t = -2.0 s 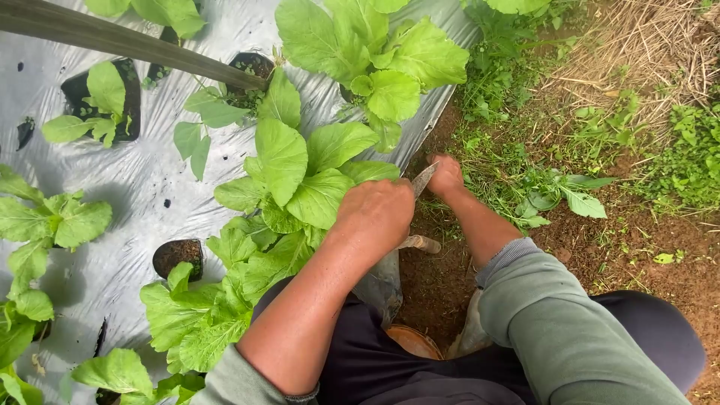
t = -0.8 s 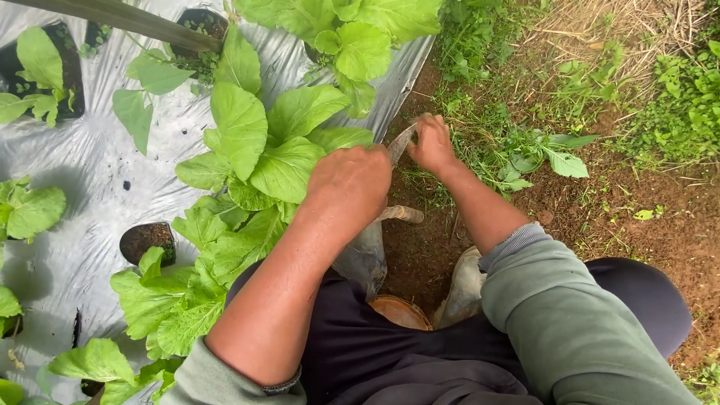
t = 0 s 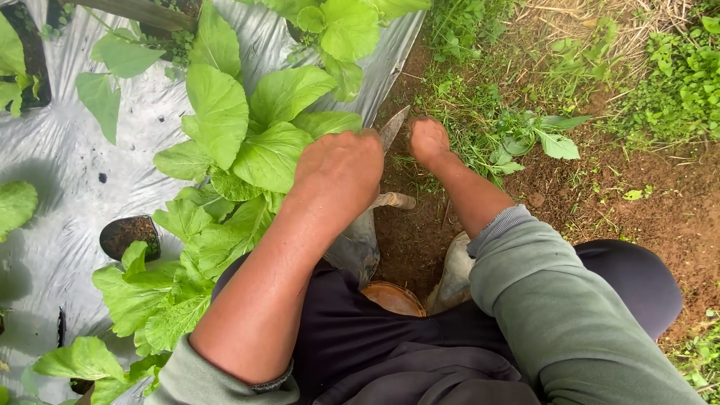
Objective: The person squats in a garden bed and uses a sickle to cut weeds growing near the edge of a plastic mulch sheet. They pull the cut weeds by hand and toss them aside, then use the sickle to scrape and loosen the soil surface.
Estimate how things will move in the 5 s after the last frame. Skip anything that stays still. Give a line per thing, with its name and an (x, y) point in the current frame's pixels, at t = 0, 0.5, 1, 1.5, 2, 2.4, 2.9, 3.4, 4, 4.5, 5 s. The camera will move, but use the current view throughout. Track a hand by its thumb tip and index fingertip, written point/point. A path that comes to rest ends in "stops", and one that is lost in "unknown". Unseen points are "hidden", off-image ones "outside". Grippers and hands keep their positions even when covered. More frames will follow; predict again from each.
small metal sickle: (390, 129) (403, 135) (410, 136) (403, 136) (403, 135) (407, 138) (407, 134) (406, 133) (409, 134) (398, 132) (399, 133)
left hand: (358, 155)/(360, 161) (365, 164)/(368, 165) (373, 164)/(376, 166) (366, 162)/(369, 164) (365, 161)/(369, 163) (371, 163)/(374, 165) (369, 162)/(372, 168) (370, 162)/(373, 168) (373, 163)/(376, 160) (360, 161)/(364, 165) (361, 163)/(364, 168)
right hand: (409, 138)/(410, 138) (401, 160)/(405, 166) (401, 152)/(417, 129) (411, 156)/(419, 159) (400, 161)/(406, 165) (420, 145)/(437, 149) (403, 154)/(405, 155) (416, 146)/(420, 140) (464, 132)/(469, 137) (403, 126)/(398, 124) (446, 101)/(441, 105)

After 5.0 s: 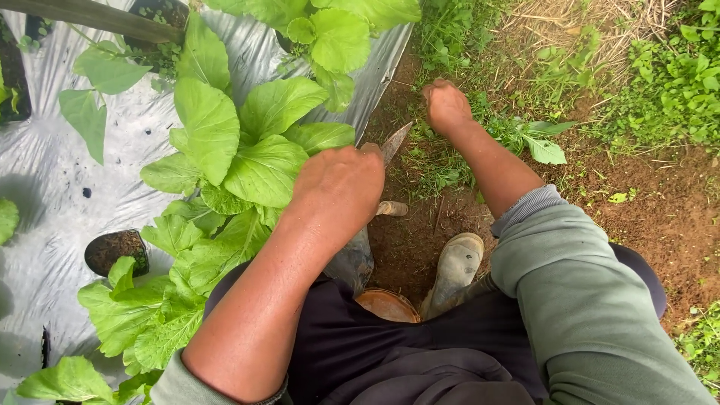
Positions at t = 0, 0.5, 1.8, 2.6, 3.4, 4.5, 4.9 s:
small metal sickle: (393, 144) (396, 148) (394, 144) (390, 143) (391, 144) (404, 145) (408, 157)
left hand: (355, 174)/(358, 179) (360, 179)/(360, 186) (358, 173)/(358, 184) (355, 174)/(355, 181) (357, 175)/(356, 177) (367, 174)/(367, 176) (370, 181)/(367, 191)
right hand: (436, 107)/(431, 112) (407, 125)/(410, 133) (410, 121)/(414, 108) (396, 119)/(403, 113) (387, 137)/(388, 130) (403, 157)/(413, 157) (414, 148)/(414, 160)

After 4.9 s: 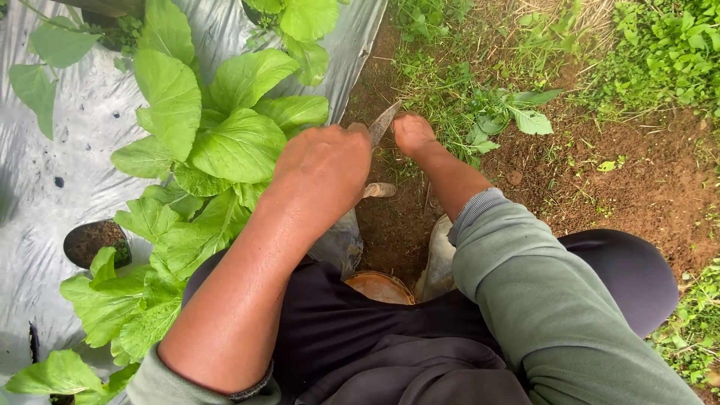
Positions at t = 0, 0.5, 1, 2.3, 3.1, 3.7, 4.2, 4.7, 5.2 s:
small metal sickle: (381, 125) (386, 128) (394, 128) (386, 118) (392, 118) (394, 121) (396, 120) stops
left hand: (343, 152)/(343, 164) (348, 156)/(348, 165) (353, 154)/(354, 161) (347, 150)/(348, 156) (353, 150)/(351, 156) (351, 149)/(357, 162) (353, 149)/(358, 165) (354, 151)/(360, 162) (356, 155)/(361, 168)
right hand: (399, 126)/(400, 140) (396, 142)/(399, 148) (395, 137)/(402, 127) (424, 112)/(418, 115) (427, 116)/(422, 122) (403, 137)/(410, 124) (399, 141)/(403, 135) (394, 152)/(397, 156) (390, 152)/(406, 138)

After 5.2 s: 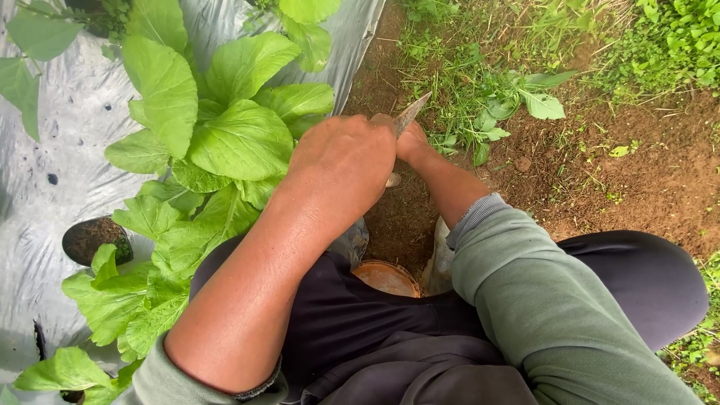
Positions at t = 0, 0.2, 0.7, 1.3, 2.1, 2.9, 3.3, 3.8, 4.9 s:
small metal sickle: (408, 115) (413, 117) (414, 114) (429, 118) (430, 117) (436, 112) (431, 116) (431, 116) (432, 110)
left hand: (362, 150)/(368, 164) (368, 146)/(375, 162) (368, 142)/(372, 153) (383, 150)/(386, 157) (381, 148)/(388, 153) (386, 145)/(390, 155) (380, 147)/(386, 159) (379, 151)/(383, 162) (383, 147)/(382, 154)
right hand: (392, 140)/(409, 125) (409, 126)/(411, 123) (417, 127)/(416, 133) (399, 159)/(399, 151) (391, 152)/(391, 146) (417, 135)/(418, 134) (402, 166)/(410, 149) (414, 132)/(419, 133) (427, 104)/(413, 107)

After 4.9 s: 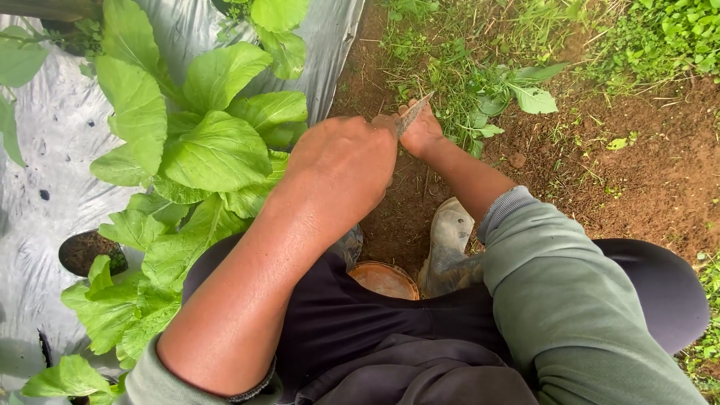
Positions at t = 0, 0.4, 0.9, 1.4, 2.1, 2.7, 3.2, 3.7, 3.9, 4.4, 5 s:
small metal sickle: (409, 116) (410, 118) (411, 115) (408, 119) (404, 118) (392, 114) (395, 112) (397, 112) (397, 115) (401, 109) (409, 111)
right hand: (421, 103)/(408, 106) (389, 126)/(399, 112) (412, 138)/(419, 120) (382, 149)/(395, 134) (384, 123)/(391, 125) (372, 111)/(377, 114) (378, 115)/(385, 124) (395, 98)/(391, 101) (413, 88)/(406, 96) (392, 105)/(396, 106) (399, 110)/(412, 109)

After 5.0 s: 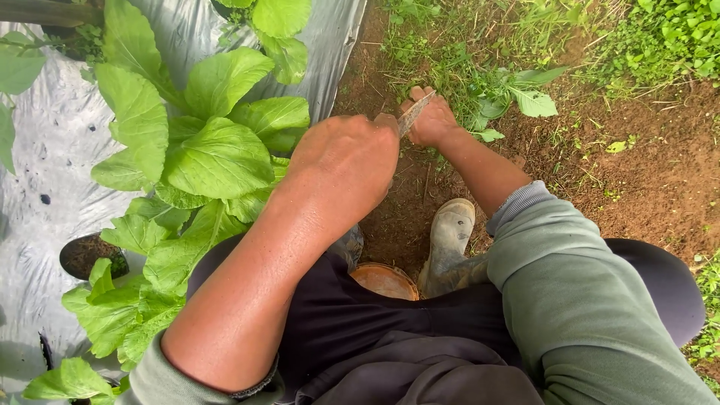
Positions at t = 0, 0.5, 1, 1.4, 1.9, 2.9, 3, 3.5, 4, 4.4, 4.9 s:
small metal sickle: (412, 115) (411, 111) (413, 113) (409, 114) (402, 109) (384, 102) stops
left hand: (362, 152)/(363, 162) (364, 150)/(364, 161) (365, 150)/(366, 161) (367, 151)/(366, 161) (367, 166)/(364, 140) (344, 156)/(350, 134) (357, 163)/(352, 134) (343, 147)/(342, 144) (347, 152)/(344, 152) (340, 152)/(338, 154) (338, 153)/(346, 135)
right hand: (400, 111)/(413, 110) (425, 108)/(427, 96) (419, 110)/(430, 98) (419, 112)/(425, 104) (421, 100)/(413, 86) (428, 80)/(418, 73) (417, 98)/(405, 80) (404, 91)/(400, 99) (415, 91)/(409, 82) (403, 94)/(399, 94) (405, 80)/(402, 71)

